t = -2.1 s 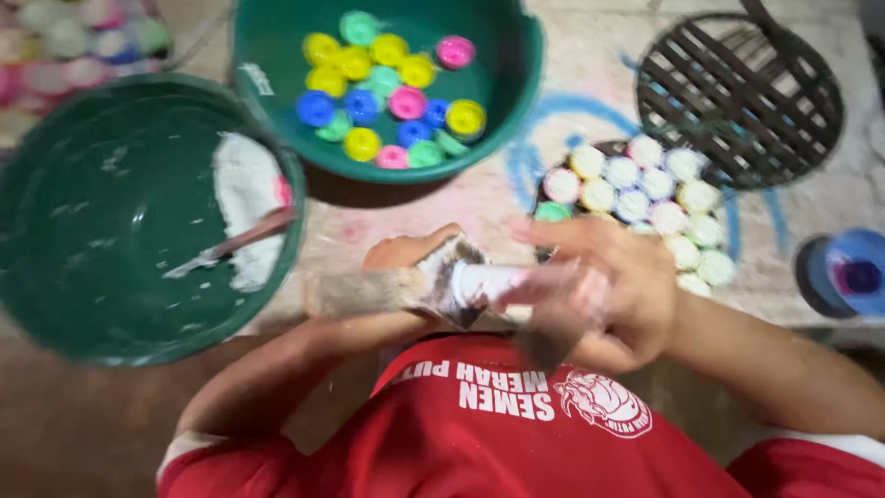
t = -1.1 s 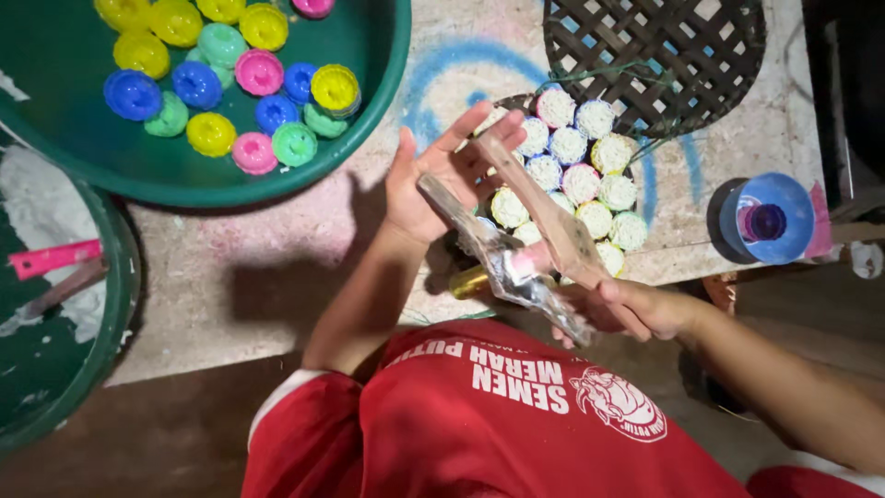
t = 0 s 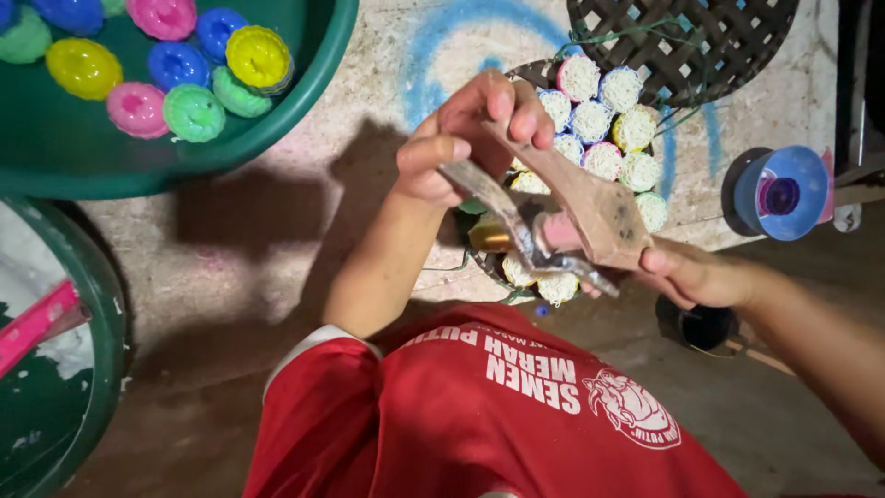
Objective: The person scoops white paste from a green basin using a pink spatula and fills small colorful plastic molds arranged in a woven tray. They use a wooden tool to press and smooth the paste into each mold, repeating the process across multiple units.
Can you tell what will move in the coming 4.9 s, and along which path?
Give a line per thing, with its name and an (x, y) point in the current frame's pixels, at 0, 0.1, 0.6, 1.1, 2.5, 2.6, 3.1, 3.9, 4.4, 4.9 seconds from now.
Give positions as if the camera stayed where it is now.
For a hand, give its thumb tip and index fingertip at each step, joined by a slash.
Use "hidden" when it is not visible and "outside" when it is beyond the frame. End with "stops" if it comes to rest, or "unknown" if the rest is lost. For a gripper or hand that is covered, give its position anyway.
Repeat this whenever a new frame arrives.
wooden and metal dough press: (553, 225) (559, 213) (521, 190) (510, 181) (520, 138) (523, 130) (634, 152) (261, 227) (232, 229) (256, 235)
stack of colorful plastic molds: (259, 58) (259, 58) (259, 58) (259, 58) (259, 58) (259, 58) (259, 58) (259, 58) (167, 44) outside
left hand: (459, 148)/(495, 117) (459, 132)/(490, 98) (416, 74)/(445, 76) (413, 60)/(440, 67) (455, 110)/(476, 109) (464, 144)/(476, 142) (428, 216)/(442, 182) (95, 388)/(48, 365) (27, 324)/(22, 297) (29, 301)/(19, 278)
right hand: (703, 242)/(598, 258) (714, 223)/(607, 239) (590, 214)/(553, 240) (574, 216)/(551, 252) (604, 206)/(567, 226) (603, 206)/(566, 207) (701, 283)/(633, 213) (304, 287)/(258, 223) (111, 93)/outside (108, 67)/outside

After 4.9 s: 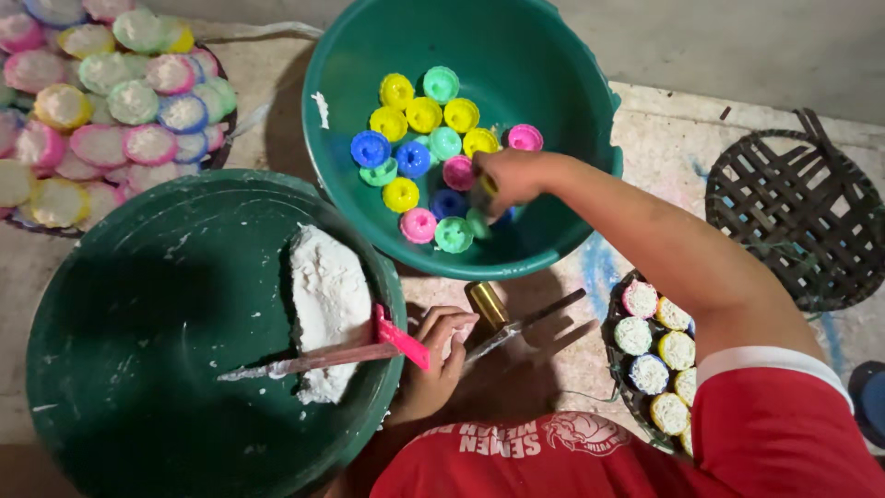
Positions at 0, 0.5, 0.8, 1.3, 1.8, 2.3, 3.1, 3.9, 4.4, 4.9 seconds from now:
yellow plastic mold: hidden hidden hidden hidden (718, 435) (719, 307) (704, 349) stops
blue plastic mold: hidden hidden hidden hidden hidden hidden hidden (713, 375) (690, 347) (690, 347)
yellow plastic mold: hidden hidden hidden hidden hidden hidden (667, 440) (732, 383) (739, 337) (721, 326)
yellow plastic mold: hidden hidden hidden hidden hidden hidden hidden (611, 361) (624, 355) (688, 373)
stack of colorful plastic molds: (487, 184) (488, 150) (489, 130) (525, 204) (601, 422) (579, 386) (629, 432) hidden hidden hidden
left hand: (459, 337)/(473, 320) (462, 337)/(479, 316) (464, 330)/(482, 309) (490, 306)/(507, 281) (620, 407)/(632, 401) (607, 386)/(619, 374) (668, 412)/(666, 393) (654, 364)/(655, 363) (669, 359)/(668, 351) (736, 374)/(742, 359)
right hand: (494, 217)/(480, 173) (474, 259)/(439, 217) (485, 152)/(492, 99) (544, 240)/(532, 192) (693, 463)/(692, 408) (704, 326)/(723, 278) (700, 437)/(688, 413) (755, 387)/(757, 381) (766, 343)/(767, 337) (771, 391)/(766, 371)

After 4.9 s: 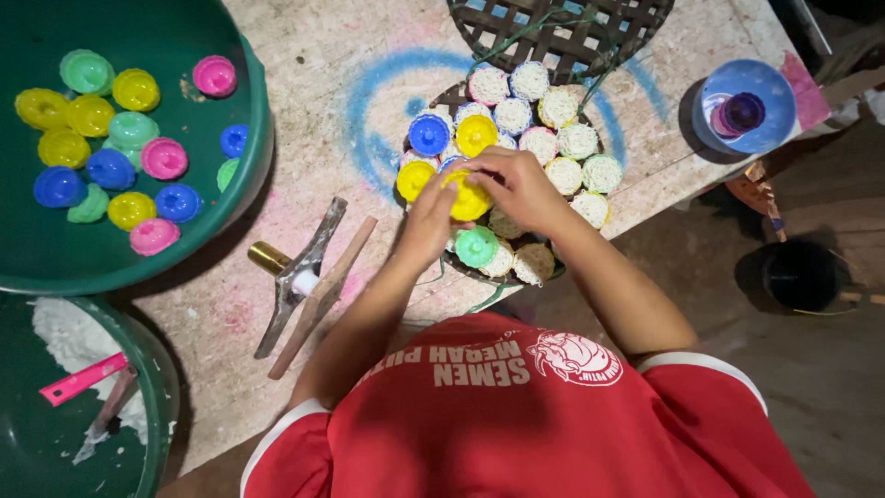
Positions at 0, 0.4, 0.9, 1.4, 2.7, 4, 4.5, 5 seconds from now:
yellow plastic mold: (467, 196) (487, 198) (484, 211) stops
blue plastic mold: hidden hidden hidden hidden (158, 125) (527, 237) (531, 224) (520, 240)
left hand: (453, 183)/(465, 162) (415, 192)/(399, 154) (407, 187)/(390, 155) (425, 193)/(409, 154) (147, 113)/(159, 115) (534, 265)/(518, 182) (516, 298)/(527, 236) (478, 255)/(476, 182)
right hand: (476, 182)/(466, 165) (494, 187)/(495, 174) (475, 254)/(472, 237) (478, 246)/(476, 230) (485, 207)/(481, 192) (547, 244)/(545, 224) (550, 249)/(542, 237) (561, 239)/(555, 218)

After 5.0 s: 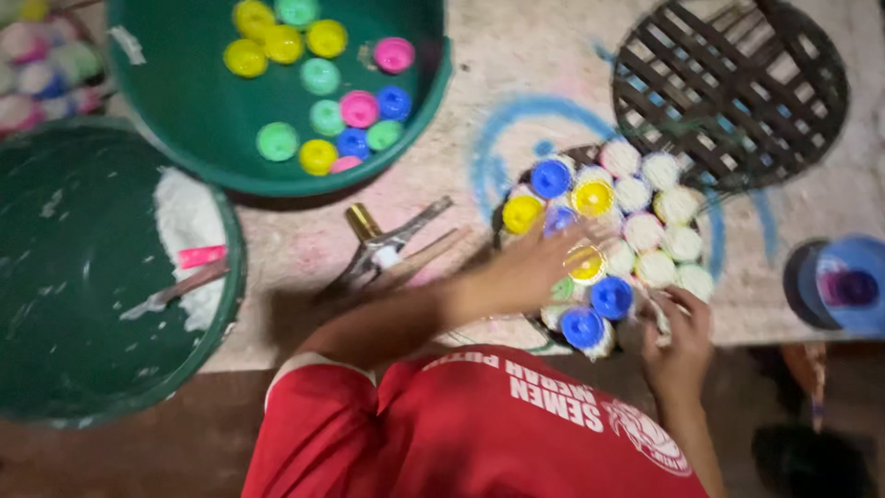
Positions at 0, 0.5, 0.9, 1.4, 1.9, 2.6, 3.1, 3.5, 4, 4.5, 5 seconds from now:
blue plastic mold: (354, 144) (354, 144) (356, 166) (365, 159) (331, 170) (671, 318) (642, 315) stops
pink plastic mold: (359, 109) hidden hidden hidden (341, 116) (562, 269) (618, 320) (653, 269) (638, 265) (624, 262) (635, 258)
green plastic mold: (384, 134) (384, 134) (384, 134) (345, 171) (287, 120) (535, 262) (591, 298) (557, 266) (600, 266) (613, 233) (602, 237)
yellow plastic mold: (318, 156) (318, 156) (318, 156) (318, 156) (318, 156) (318, 156) (318, 156) (318, 156) (318, 156) (318, 156) (333, 166)
left hand: (566, 295)/(597, 229) (414, 132)/(406, 108) (415, 125)/(415, 142) (370, 186)/(357, 145) (289, 102)/(311, 77) (527, 236)/(550, 236) (592, 271)/(619, 282) (579, 289)/(566, 236) (608, 300)/(619, 211) (358, 87)/(346, 35) (339, 178)/(328, 142)
right hand: (649, 316)/(654, 293) (675, 300)/(674, 282) (677, 298)/(673, 281) (673, 294)/(670, 279) (651, 288)/(644, 274) (670, 358)/(670, 335) (623, 343)/(625, 321) (655, 305)/(650, 283) (617, 256)/(614, 249) (632, 230)/(641, 218) (635, 262)/(644, 258)

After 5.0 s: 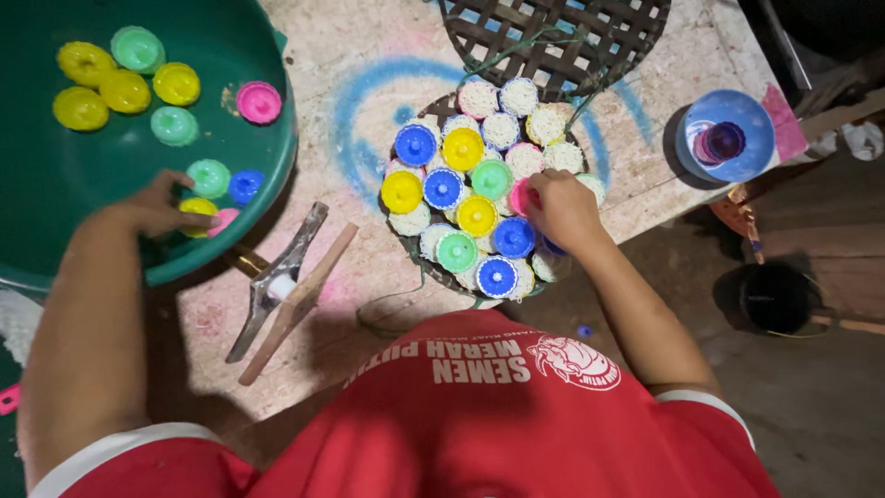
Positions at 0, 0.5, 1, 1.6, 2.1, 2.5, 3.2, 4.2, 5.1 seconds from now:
green plastic mold: hidden hidden hidden (245, 259) (451, 138) (470, 109) (461, 111) stops
yellow plastic mold: (198, 214) (229, 224) (222, 240) (172, 249) (350, 212) (386, 215) (498, 154) stops
left hand: (213, 223)/(189, 189) (224, 245)/(232, 211) (255, 221)/(253, 240) (207, 265)/(207, 237) (361, 222)/(354, 190) (395, 221)/(392, 193) (265, 151)/(237, 116) (192, 149)/(159, 103) (165, 57)/(116, 46)
right hand: (526, 200)/(533, 192) (502, 194)/(501, 181) (515, 191)/(512, 173) (372, 254)/(351, 227) (468, 160)/(463, 156) (483, 135)/(472, 120) (511, 146)/(505, 130) (550, 149)/(553, 126) (555, 146)/(557, 126)

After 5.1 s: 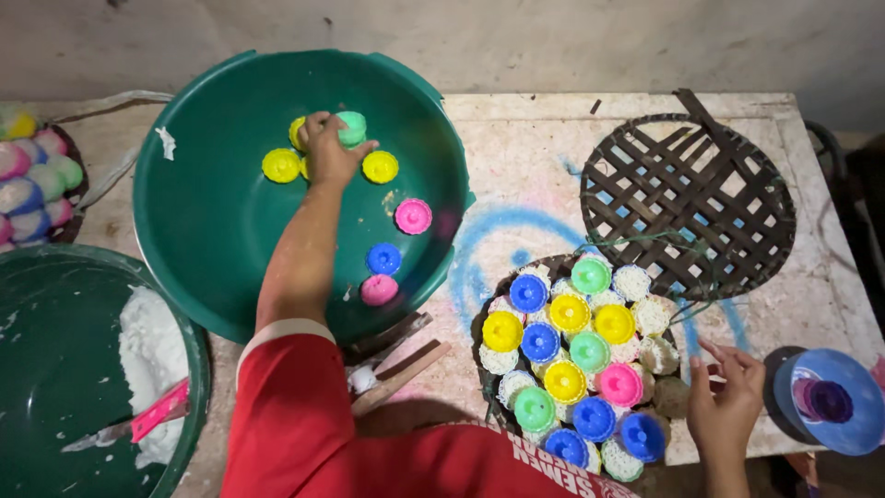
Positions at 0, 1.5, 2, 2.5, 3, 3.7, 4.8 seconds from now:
yellow plastic mold: (380, 166) hidden hidden (535, 299) (660, 315) (634, 292) (631, 297)
stack of green plastic molds: (350, 129) (425, 186) (426, 179) (511, 262) (533, 351) (550, 374) (591, 431)
left hand: (372, 148)/(344, 130) (436, 212)/(424, 157) (441, 195)/(421, 155) (521, 311)/(533, 239) (544, 372)/(538, 328) (559, 399)/(556, 344) (596, 454)/(609, 379)
right hand: (696, 359)/(702, 341) (720, 381)/(728, 361) (720, 384)/(728, 366) (588, 386)/(622, 336) (650, 333)/(663, 316) (646, 328)/(633, 306) (672, 340)/(684, 336)

